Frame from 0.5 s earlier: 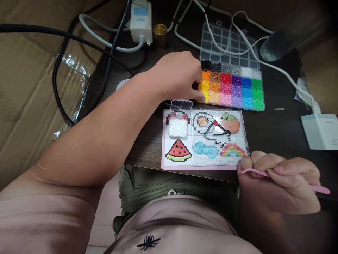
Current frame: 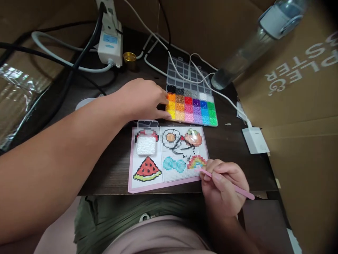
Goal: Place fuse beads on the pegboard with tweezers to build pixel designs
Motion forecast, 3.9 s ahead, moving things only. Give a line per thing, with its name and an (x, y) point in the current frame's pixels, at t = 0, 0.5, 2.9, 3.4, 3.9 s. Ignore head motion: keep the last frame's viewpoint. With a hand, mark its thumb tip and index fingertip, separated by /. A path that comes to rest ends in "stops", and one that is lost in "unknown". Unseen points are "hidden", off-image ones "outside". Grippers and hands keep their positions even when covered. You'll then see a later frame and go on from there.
pink tweezers: (227, 182) (211, 171) (211, 180) (206, 178) (206, 177)
right hand: (210, 169)/(213, 175) (196, 160)/(194, 163) (195, 166)/(191, 166) (192, 166)/(184, 172) (193, 166)/(186, 170)

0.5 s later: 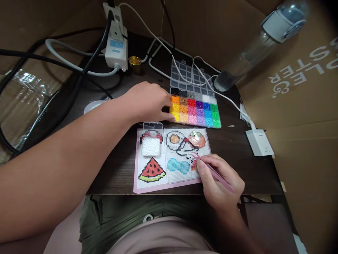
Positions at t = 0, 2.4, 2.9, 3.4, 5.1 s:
pink tweezers: (214, 173) (215, 182) (209, 180) (210, 178) (217, 171)
right hand: (200, 161)/(198, 165) (198, 167)/(195, 167) (195, 167)/(188, 173) (196, 167)/(190, 171) (201, 162)/(195, 161)

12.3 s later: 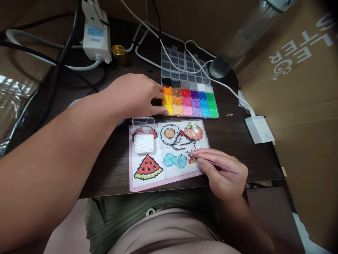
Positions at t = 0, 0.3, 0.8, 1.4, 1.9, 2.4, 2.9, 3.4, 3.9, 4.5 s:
right hand: (197, 156)/(189, 160) (196, 156)/(189, 161) (195, 157)/(187, 162) (200, 152)/(193, 154) (198, 152)/(192, 152) (200, 153)/(196, 154) (200, 153)/(194, 156) (200, 151)/(194, 152) stops

